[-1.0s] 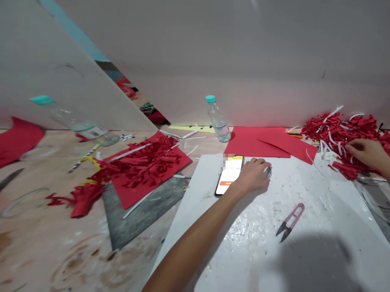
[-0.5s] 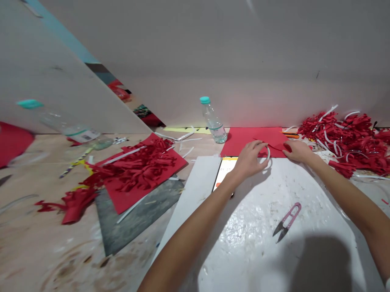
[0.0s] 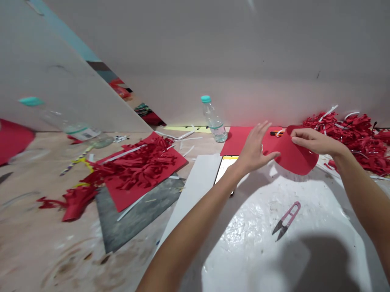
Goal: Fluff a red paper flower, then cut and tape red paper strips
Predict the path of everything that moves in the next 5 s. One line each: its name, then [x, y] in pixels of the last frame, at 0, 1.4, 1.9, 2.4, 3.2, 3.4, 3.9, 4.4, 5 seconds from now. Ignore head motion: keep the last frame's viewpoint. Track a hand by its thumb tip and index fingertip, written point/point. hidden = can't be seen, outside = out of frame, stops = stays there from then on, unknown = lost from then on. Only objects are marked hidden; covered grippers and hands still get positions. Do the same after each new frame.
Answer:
thin white tape roll: [261, 150] [254, 149] [254, 149] [255, 147] [216, 144] [216, 148] [213, 150] stops
small red paper piece: [292, 151] [336, 146] hidden hidden hidden hidden hidden hidden hidden
large red paper sheet: [241, 140] [241, 140] [241, 140] [241, 140] [255, 142] [255, 142] [257, 142] [254, 133] [256, 141]
left hand: [281, 155]/[275, 126] [254, 153]/[254, 144] [247, 157]/[247, 147] [256, 152]/[257, 154] [216, 146]/[217, 147] [216, 147]/[215, 146] [262, 154]/[261, 154] [260, 155]/[259, 157] [257, 147]/[257, 146]
right hand: [290, 139]/[294, 146] [326, 145]/[316, 138] unknown

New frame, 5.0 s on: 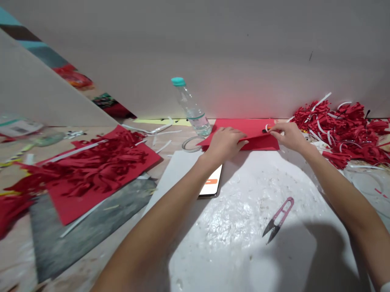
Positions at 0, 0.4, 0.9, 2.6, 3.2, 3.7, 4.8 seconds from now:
large red paper sheet: [242, 133] [251, 119] [260, 96] [258, 122] [258, 117] [268, 112] [260, 206]
left hand: [244, 140]/[245, 139] [236, 113]/[237, 114] [238, 113]/[236, 108] unknown
right hand: [271, 133]/[266, 134] [279, 120]/[287, 100] [282, 114]/[280, 109] [260, 131]/[259, 130] [276, 120]/[273, 113] [267, 134]/[263, 137] [277, 142]/[274, 139]

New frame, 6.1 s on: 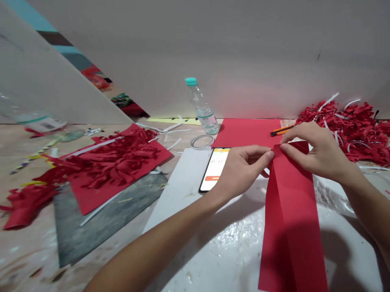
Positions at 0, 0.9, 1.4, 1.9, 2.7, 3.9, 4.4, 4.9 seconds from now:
large red paper sheet: [292, 215] [299, 219] [303, 218] [304, 219] [304, 219] [290, 204] [281, 201] [277, 213]
left hand: [279, 153]/[281, 156] [281, 153]/[285, 159] [281, 155]/[282, 154] [283, 156]/[282, 149] [281, 157]/[283, 149] [256, 135]/[256, 134] [282, 169]/[279, 168] [282, 182]/[281, 185]
right hand: [283, 145]/[282, 148] [280, 149]/[284, 153] [280, 149]/[284, 153] [280, 151]/[284, 154] [280, 151]/[285, 155] [270, 142]/[263, 140] [276, 142]/[275, 138] [276, 155]/[273, 152]

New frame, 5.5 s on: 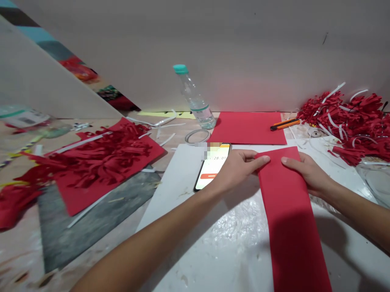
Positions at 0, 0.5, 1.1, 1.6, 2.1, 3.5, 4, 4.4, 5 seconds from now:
left hand: [273, 156]/[267, 168] [278, 155]/[269, 172] [278, 156]/[274, 171] [273, 155]/[264, 177] stops
right hand: [279, 159]/[272, 157] [287, 153]/[276, 148] [286, 154]/[276, 148] [290, 158]/[280, 152] [291, 160]/[282, 153] [291, 160]/[280, 152] stops

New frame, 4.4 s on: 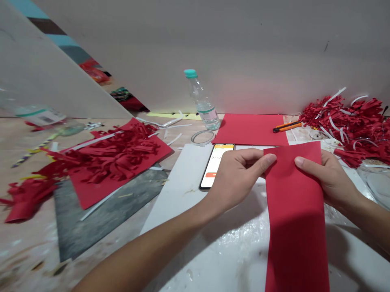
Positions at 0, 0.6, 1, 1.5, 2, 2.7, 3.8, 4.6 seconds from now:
large red paper sheet: [296, 219] [296, 219] [296, 219] [291, 213] [291, 215] [291, 216] [281, 210] [289, 201]
left hand: [276, 156]/[267, 176] [275, 155]/[267, 176] [276, 155]/[267, 176] [267, 150]/[260, 168] [266, 152]/[270, 155] [266, 152]/[263, 168] [260, 143]/[249, 160] [274, 159]/[268, 173]
right hand: [293, 159]/[282, 152] [293, 159]/[282, 151] [293, 154]/[282, 155] [302, 141]/[301, 158] [306, 147]/[298, 144] [318, 140]/[316, 163] [297, 153]/[312, 172] [296, 150]/[288, 156]

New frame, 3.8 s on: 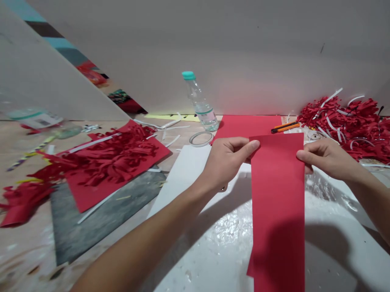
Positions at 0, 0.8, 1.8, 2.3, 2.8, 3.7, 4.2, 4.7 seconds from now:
large red paper sheet: [278, 209] [286, 200] [282, 199] [274, 199] [281, 193] [278, 160] [283, 149] [287, 141]
left hand: [257, 144]/[247, 161] [271, 159]/[266, 173] [271, 160]/[260, 176] [264, 154]/[250, 169] [266, 152]/[255, 165] [260, 143]/[255, 154] [270, 165]/[268, 172] [270, 161]/[263, 175]
right hand: [294, 153]/[309, 172] [293, 150]/[286, 156] [291, 150]/[288, 165] [298, 151]/[311, 166] [287, 149]/[288, 172] [287, 150]/[283, 161] [294, 142]/[288, 151] [296, 141]/[293, 155]

